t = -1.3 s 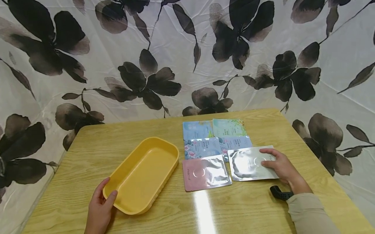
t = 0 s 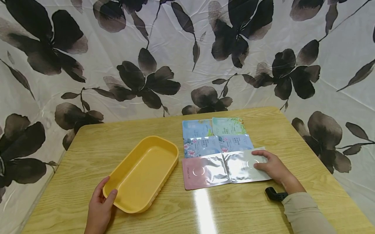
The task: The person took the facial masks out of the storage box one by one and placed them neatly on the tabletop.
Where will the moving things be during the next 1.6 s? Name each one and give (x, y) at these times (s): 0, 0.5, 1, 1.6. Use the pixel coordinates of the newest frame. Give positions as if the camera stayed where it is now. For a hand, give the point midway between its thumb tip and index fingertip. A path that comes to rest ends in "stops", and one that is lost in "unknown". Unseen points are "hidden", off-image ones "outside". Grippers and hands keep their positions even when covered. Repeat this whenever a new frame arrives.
right hand: (246, 158) (251, 151) (255, 150) (257, 150)

